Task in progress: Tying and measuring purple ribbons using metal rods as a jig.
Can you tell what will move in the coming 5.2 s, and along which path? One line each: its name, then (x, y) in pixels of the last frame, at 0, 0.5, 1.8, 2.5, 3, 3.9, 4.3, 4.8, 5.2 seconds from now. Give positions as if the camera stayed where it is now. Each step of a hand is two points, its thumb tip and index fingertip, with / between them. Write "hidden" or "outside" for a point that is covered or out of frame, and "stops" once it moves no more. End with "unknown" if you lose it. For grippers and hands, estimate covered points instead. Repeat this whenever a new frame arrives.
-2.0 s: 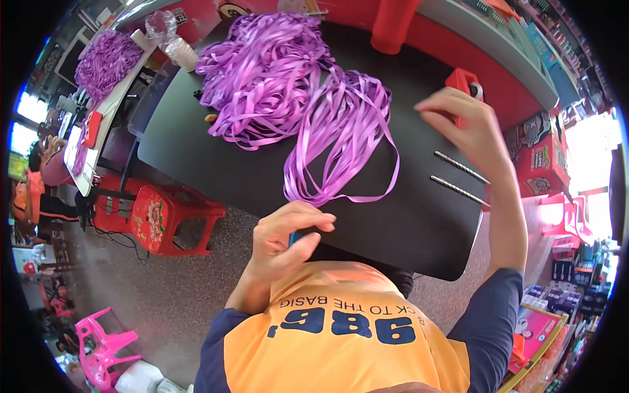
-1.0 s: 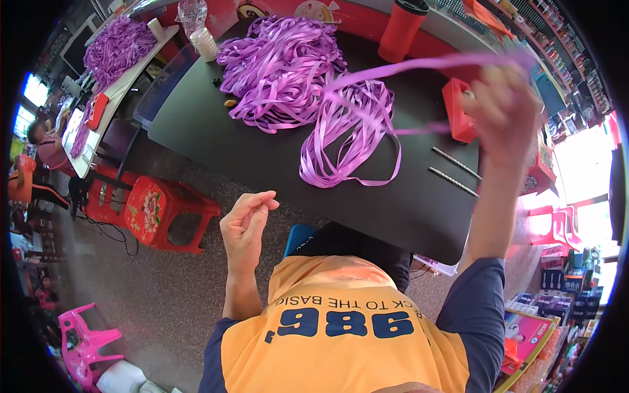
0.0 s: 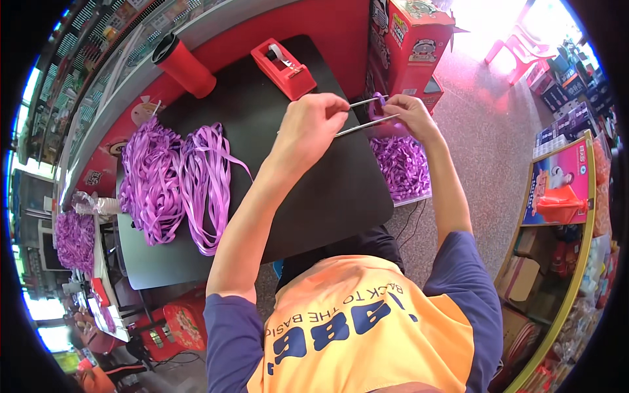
purple ribbon strand: (377, 104) (363, 113) (360, 130) (361, 138) (387, 167) (354, 73) (376, 118) (387, 143) (376, 110)
left hand: (342, 114)/(342, 108) (364, 101)/(360, 100) (360, 104)/(358, 103) (359, 102)/(355, 100) (360, 100)/(356, 97) (361, 106)/(361, 104) stops
right hand: (387, 106)/(385, 108) (365, 115)/(363, 119) (370, 153)/(369, 150) (370, 173)/(368, 169) (415, 242)/(412, 239) (339, 4)/(328, 26) (358, 116)/(353, 112) (432, 188)/(412, 191) (435, 66)/(389, 77)

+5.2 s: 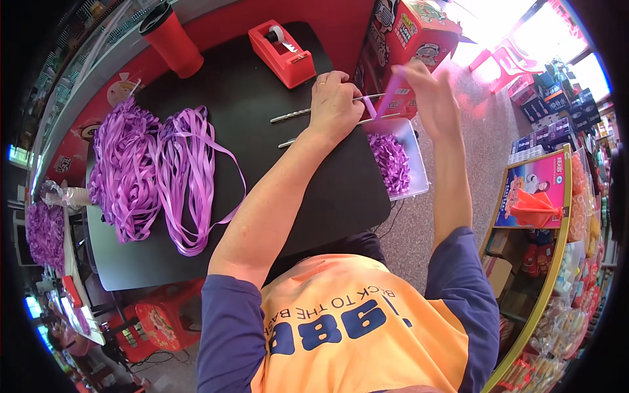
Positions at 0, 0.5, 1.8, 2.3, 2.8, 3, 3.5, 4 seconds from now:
piece of clear tape: hidden hidden hidden hidden hidden hidden (307, 49) (324, 69)
left hand: (356, 102)/(359, 94) (357, 104)/(358, 97) (367, 100)/(398, 107) (373, 105)/(385, 105) (379, 107)/(392, 99) (379, 106)/(388, 101) (376, 104)/(391, 101) (379, 105)/(395, 103)
right hand: (448, 72)/(400, 76) (369, 85)/(358, 94) (407, 94)/(386, 114) (334, 30)/(327, 30) (295, 31)/(304, 36) (299, 26)/(306, 31) (312, 54)/(317, 58) (327, 64)/(333, 67)

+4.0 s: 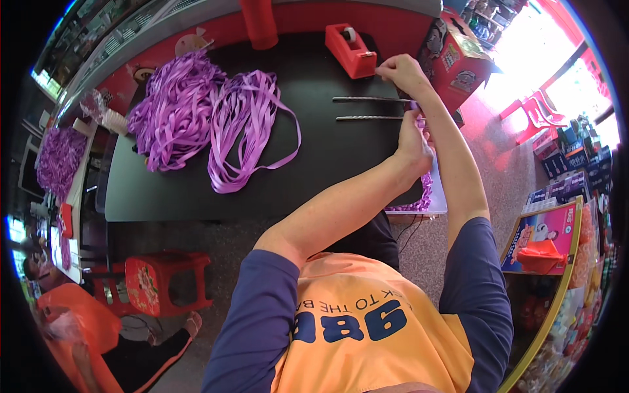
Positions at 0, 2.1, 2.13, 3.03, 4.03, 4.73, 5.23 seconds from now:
piece of clear tape: (377, 72) (434, 121) (434, 122) (442, 126) (410, 107) hidden hidden
left hand: (418, 108)/(432, 110) (431, 119)/(426, 117) (430, 119)/(424, 117) (431, 123)/(426, 117) (436, 130)/(425, 116) stops
right hand: (381, 67)/(385, 72) (440, 126)/(434, 125) (440, 127)/(434, 125) (447, 130)/(442, 126) (409, 104)/(414, 108) (426, 106)/(419, 101) (398, 134)/(390, 125)

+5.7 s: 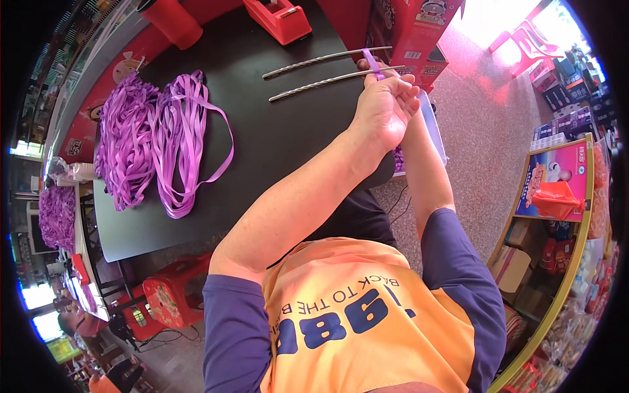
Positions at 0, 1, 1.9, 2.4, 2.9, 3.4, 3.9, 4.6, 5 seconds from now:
left hand: (407, 87)/(391, 69) (408, 88)/(397, 68) (408, 89)/(399, 70) (406, 88)/(399, 73) (414, 89)/(395, 66) (416, 89)/(394, 63) (413, 87)/(392, 64) (403, 99)/(412, 85) (343, 90)/(329, 57)
right hand: (370, 74)/(356, 67) (383, 51)/(383, 57) (392, 53)/(387, 60) (387, 60)/(380, 64) (399, 46)/(401, 49) (373, 53)/(383, 50) (386, 48)/(396, 54) (387, 27)/(385, 30) (368, 50)/(370, 56)

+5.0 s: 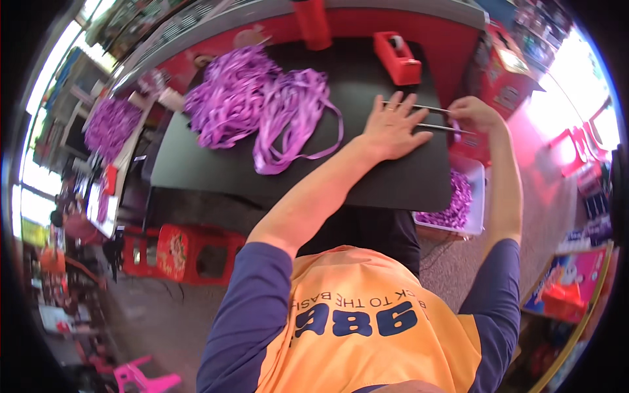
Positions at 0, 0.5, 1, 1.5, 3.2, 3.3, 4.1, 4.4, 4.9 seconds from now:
purple ribbon strand: hidden hidden (287, 83) (340, 125) (449, 122) (448, 122) (442, 127) (436, 134) (432, 147)
left hand: (425, 135)/(420, 107) (414, 122)/(410, 96) (284, 84)/(287, 78) (325, 124)/(326, 112) (453, 109)/(448, 107) (453, 110)/(448, 107) (450, 115)/(446, 113) (446, 110)/(442, 109) (446, 111)/(441, 109)
right hand: (449, 111)/(449, 116) (478, 160)/(477, 158) (496, 202)/(493, 199) (458, 186)/(453, 150) (455, 129)/(458, 125) (454, 129)/(457, 125) (439, 134)/(436, 131) (431, 164)/(431, 159) (426, 178)/(425, 177)

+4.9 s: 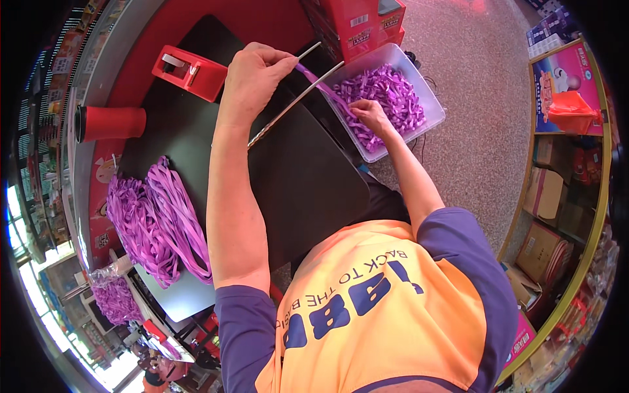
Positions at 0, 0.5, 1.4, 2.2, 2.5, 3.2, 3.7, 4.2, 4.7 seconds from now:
purple ribbon strand: (324, 88) (323, 88) (322, 86) (340, 107) (357, 120) (291, 35) (302, 52) (335, 91) (335, 95)
left hand: (294, 59)/(289, 58) (294, 59)/(289, 58) (294, 59)/(287, 60) (295, 56)/(289, 56) (298, 54)/(294, 55) (301, 56)/(296, 55) (288, 71)/(287, 67) stops
right hand: (350, 110)/(348, 108) (350, 106)/(347, 103) (348, 106)/(348, 102) (382, 161)/(380, 156) (414, 192)/(412, 187) unknown

